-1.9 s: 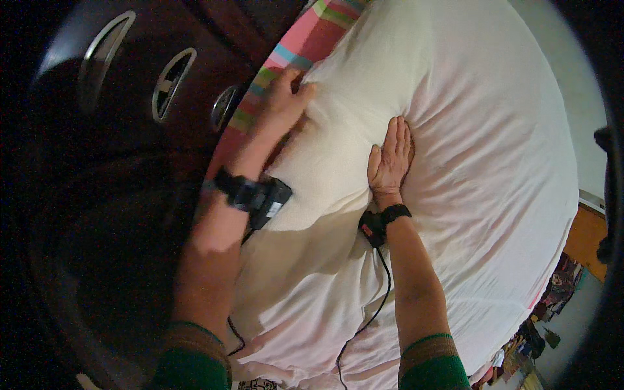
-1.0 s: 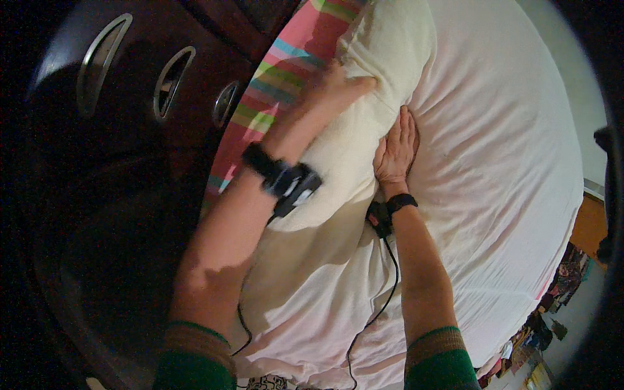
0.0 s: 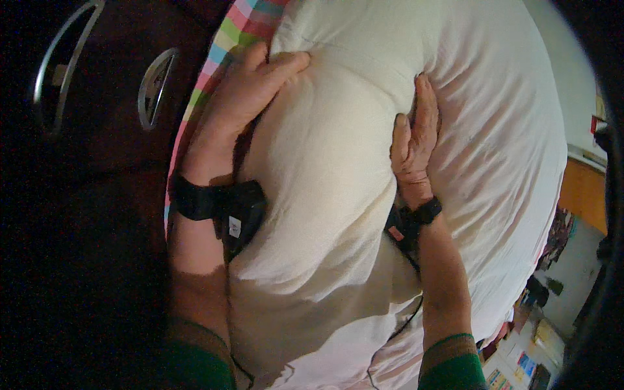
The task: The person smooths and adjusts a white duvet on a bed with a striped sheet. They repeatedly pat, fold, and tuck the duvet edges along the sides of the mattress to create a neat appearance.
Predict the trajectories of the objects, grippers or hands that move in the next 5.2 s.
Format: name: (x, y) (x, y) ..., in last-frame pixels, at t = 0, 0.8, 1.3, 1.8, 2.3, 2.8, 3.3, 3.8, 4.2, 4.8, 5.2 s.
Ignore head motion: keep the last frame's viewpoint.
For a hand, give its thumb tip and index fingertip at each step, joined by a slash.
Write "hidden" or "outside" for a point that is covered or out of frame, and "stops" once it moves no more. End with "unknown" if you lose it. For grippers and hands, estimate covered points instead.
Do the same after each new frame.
white duvet: (449, 185) (477, 196) (421, 206) (415, 206) (400, 203) (408, 210) (449, 215) (448, 222) (420, 217) (456, 176) (457, 160)
left hand: (306, 57)/(294, 58) (352, 107)/(361, 98) (353, 89)/(353, 71) (390, 111)/(359, 91) (381, 125)/(371, 100) (369, 124)/(359, 103) (394, 166)/(383, 132) (394, 154)/(380, 128) (380, 154)/(367, 116) (390, 132)/(355, 108) (420, 100)/(400, 91)
right hand: (401, 113)/(420, 79) (411, 124)/(405, 88) (443, 144)/(441, 122) (422, 156)/(431, 149) (403, 177)/(402, 150) (421, 178)/(431, 179) (388, 205)/(395, 177) (408, 211)/(414, 210) (429, 171)/(448, 141) (426, 132)/(432, 119) (428, 138)/(437, 125)

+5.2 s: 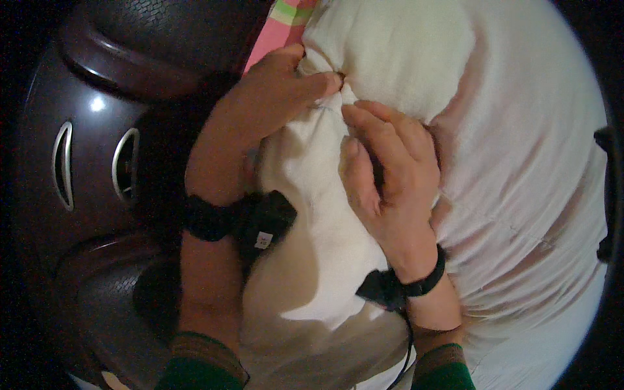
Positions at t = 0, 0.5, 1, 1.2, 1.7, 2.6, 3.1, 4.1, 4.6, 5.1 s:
white duvet: (458, 185) (333, 145) (265, 198) (266, 234) (282, 235) (481, 188) (591, 128) hidden hidden hidden
left hand: (344, 75)/(329, 75) (259, 105)/(271, 87) (250, 173)/(266, 152) (244, 207)/(248, 178) (245, 187)/(232, 166) (468, 142)/(464, 125) (577, 106)/(572, 89) unknown
right hand: (360, 139)/(364, 107) (350, 145)/(363, 127) (261, 185)/(272, 155) (270, 212)/(275, 190) (295, 230)/(301, 225) (487, 139)/(482, 127) (594, 119)/(596, 115) unknown

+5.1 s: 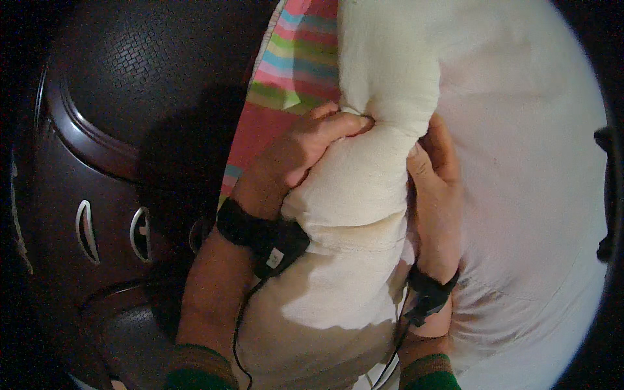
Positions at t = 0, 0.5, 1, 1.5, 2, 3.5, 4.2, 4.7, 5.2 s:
white duvet: (473, 185) (287, 109) (179, 119) (156, 135) (156, 178) (194, 268) (185, 289) (170, 299) (194, 309)
left hand: (363, 116)/(373, 119) (205, 79)/(191, 58) (150, 95)/(148, 80) (134, 135)/(137, 128) (149, 125)/(146, 119) (143, 178)/(148, 165) (141, 223)/(143, 204) (121, 215)/(134, 206) (145, 219)/(161, 213)
right hand: (406, 150)/(416, 112) (243, 108)/(249, 97) (168, 109)/(170, 104) (134, 119)/(136, 95) (127, 119)/(127, 96) (154, 203)/(151, 188) (165, 268)/(160, 254) (154, 243)/(157, 237) (149, 242)/(155, 235)

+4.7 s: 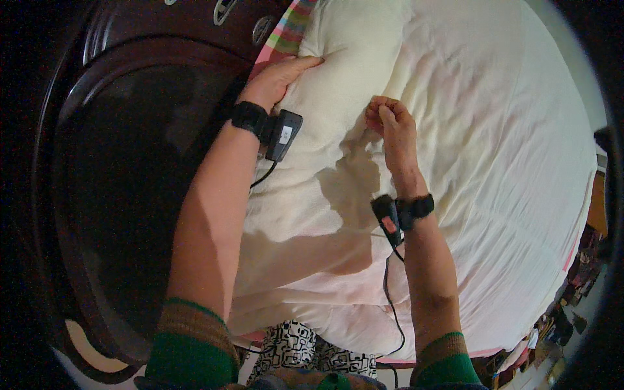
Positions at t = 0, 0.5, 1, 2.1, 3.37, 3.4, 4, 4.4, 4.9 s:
white duvet: (434, 171) (440, 185) (457, 195) (447, 195) (468, 182) (469, 182) (477, 187) (466, 182) (480, 156)
left hand: (318, 59)/(319, 61) (354, 78)/(355, 82) (327, 48)/(308, 35) (361, 110)/(351, 79) (389, 76)/(382, 75) (395, 80)/(390, 81) (375, 71)/(358, 52) (388, 82)/(383, 56) (394, 92)/(388, 63)
right hand: (379, 108)/(373, 103) (376, 105)/(363, 102) (406, 117)/(413, 121) (400, 154)/(408, 138) (408, 93)/(400, 92) (409, 93)/(400, 91) (417, 96)/(421, 95) (406, 104)/(411, 107) (410, 72)/(407, 82)

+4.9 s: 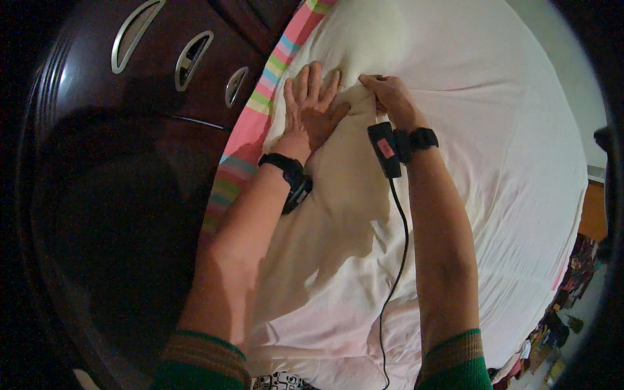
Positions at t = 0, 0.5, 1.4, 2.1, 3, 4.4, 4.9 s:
white duvet: (458, 180) (452, 172) (453, 122) (433, 96) (407, 87) (415, 89) (421, 93)
left hand: (345, 104)/(335, 68) (342, 106)/(330, 69) (312, 29)/(300, 23) (351, 37)/(323, 37) (351, 25)/(362, 29) (363, 33)/(371, 25) (371, 22)/outside
right hand: (364, 77)/(362, 90) (398, 104)/(407, 108) (406, 92)/(402, 91) (397, 61)/(396, 58) (396, 44)/(385, 41) (407, 37)/(395, 42) (420, 45)/(422, 45)

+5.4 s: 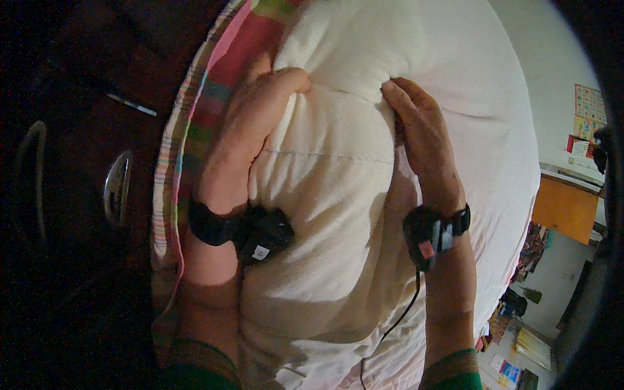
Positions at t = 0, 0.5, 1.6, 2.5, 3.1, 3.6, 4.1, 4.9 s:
white duvet: (395, 190) (395, 185) (405, 182) (432, 184) (450, 189) (432, 192) (434, 195) (462, 184)
left hand: (300, 105)/(306, 71) (311, 101)/(310, 75) (373, 65)/(363, 51) (420, 87)/(415, 76) (454, 114)/(442, 92) (399, 106)/(395, 89) (413, 89)/(393, 53) (434, 120)/(433, 103)
right hand: (387, 88)/(379, 87) (423, 90)/(422, 84) (443, 124)/(435, 120) (444, 113)/(433, 93) (484, 135)/(477, 121) (431, 122)/(423, 107) (417, 133)/(425, 138) (458, 124)/(455, 94)

